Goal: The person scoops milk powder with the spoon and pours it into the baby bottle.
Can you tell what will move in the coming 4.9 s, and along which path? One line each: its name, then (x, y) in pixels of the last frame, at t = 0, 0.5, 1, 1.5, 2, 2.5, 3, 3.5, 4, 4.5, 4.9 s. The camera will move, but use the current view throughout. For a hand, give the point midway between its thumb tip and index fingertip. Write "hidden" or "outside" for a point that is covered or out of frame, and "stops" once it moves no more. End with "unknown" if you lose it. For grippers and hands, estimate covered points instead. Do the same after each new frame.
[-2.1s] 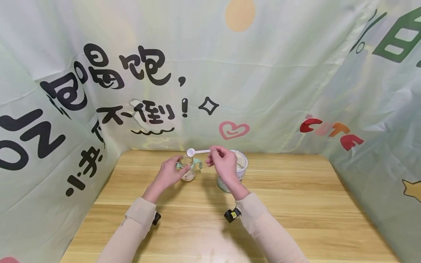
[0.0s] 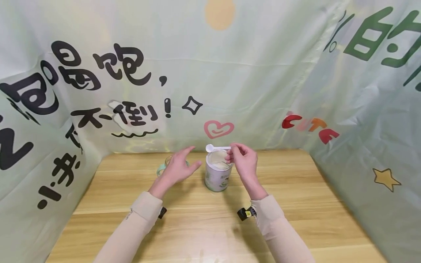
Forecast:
white plastic measuring spoon: (216, 148) (221, 150) (222, 155) (221, 158) (221, 160) (221, 163) stops
left hand: (201, 154) (207, 157) (212, 161) stops
right hand: (234, 146) (239, 148) (238, 150) (235, 152) (229, 156) (226, 159) (225, 162) stops

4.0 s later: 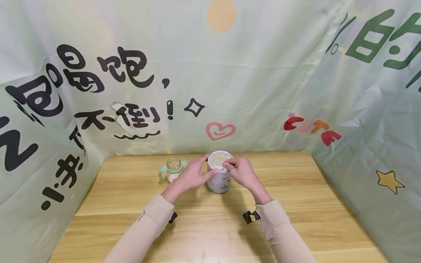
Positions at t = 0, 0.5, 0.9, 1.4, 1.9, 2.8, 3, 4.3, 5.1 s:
white plastic measuring spoon: (222, 167) (222, 167) (222, 167) (222, 166) (224, 163) (225, 159) (225, 158) (222, 154) (216, 152)
right hand: (227, 166) (226, 166) (227, 165) (227, 162) (232, 155) (241, 152) (242, 152) (241, 151) (234, 148)

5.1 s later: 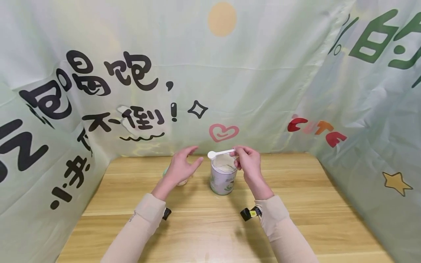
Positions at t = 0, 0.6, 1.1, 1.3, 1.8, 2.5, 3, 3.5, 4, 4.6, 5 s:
white plastic measuring spoon: (219, 153) (214, 153) (207, 154) (205, 153) (199, 153) (192, 155) (188, 155) (186, 158) (186, 159) stops
left hand: (204, 153) (198, 154) (193, 155) (191, 156) (186, 159) (183, 163) (181, 165) stops
right hand: (237, 149) (231, 149) (224, 148) (221, 148) (215, 149) (206, 150) (200, 151) (197, 155) (196, 158) stops

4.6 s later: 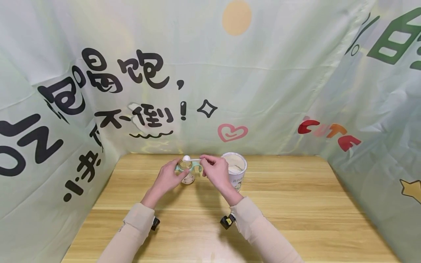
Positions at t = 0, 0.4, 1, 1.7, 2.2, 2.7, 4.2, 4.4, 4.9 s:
white plastic measuring spoon: (193, 160) (193, 160) (193, 161) (193, 161) (193, 161) (193, 160) (197, 158) (200, 158) (208, 156)
right hand: (203, 160) (203, 161) (203, 162) (203, 163) (203, 164) (204, 164) (212, 156) (216, 155) (225, 154)

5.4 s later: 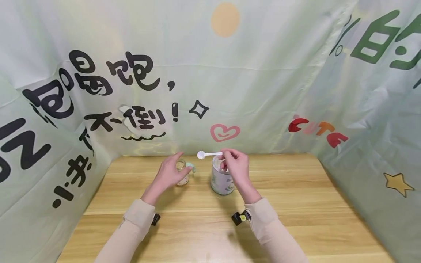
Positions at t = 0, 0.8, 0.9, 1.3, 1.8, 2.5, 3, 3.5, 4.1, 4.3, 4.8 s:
white plastic measuring spoon: (209, 154) (223, 153) (224, 154) (228, 154) (232, 156) (230, 159) (230, 162) (228, 163) (227, 167) stops
left hand: (190, 160) (203, 158) (204, 158) (211, 160) (219, 165) (222, 164) stops
right hand: (226, 153) (241, 152) (242, 152) (246, 154) (249, 155) (245, 156) (240, 158) (235, 160) (232, 164) (231, 165) (230, 167)

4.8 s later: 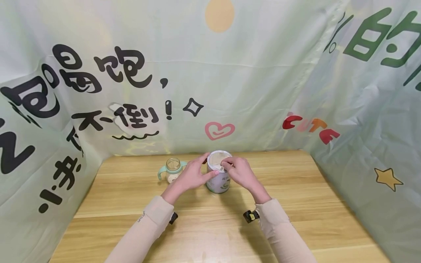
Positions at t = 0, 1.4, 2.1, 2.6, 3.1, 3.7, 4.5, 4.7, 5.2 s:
white plastic measuring spoon: (222, 167) (224, 165) (226, 159) (227, 156) (225, 155) (218, 151) (201, 149) (196, 150) (189, 151)
left hand: (218, 163) (218, 163) (218, 163) (218, 163) (217, 163) (207, 156) (187, 153) (184, 154) (179, 158)
right hand: (225, 165) (231, 156) (241, 153) (243, 153) (242, 151) (235, 147) (218, 145) (214, 145) (204, 146)

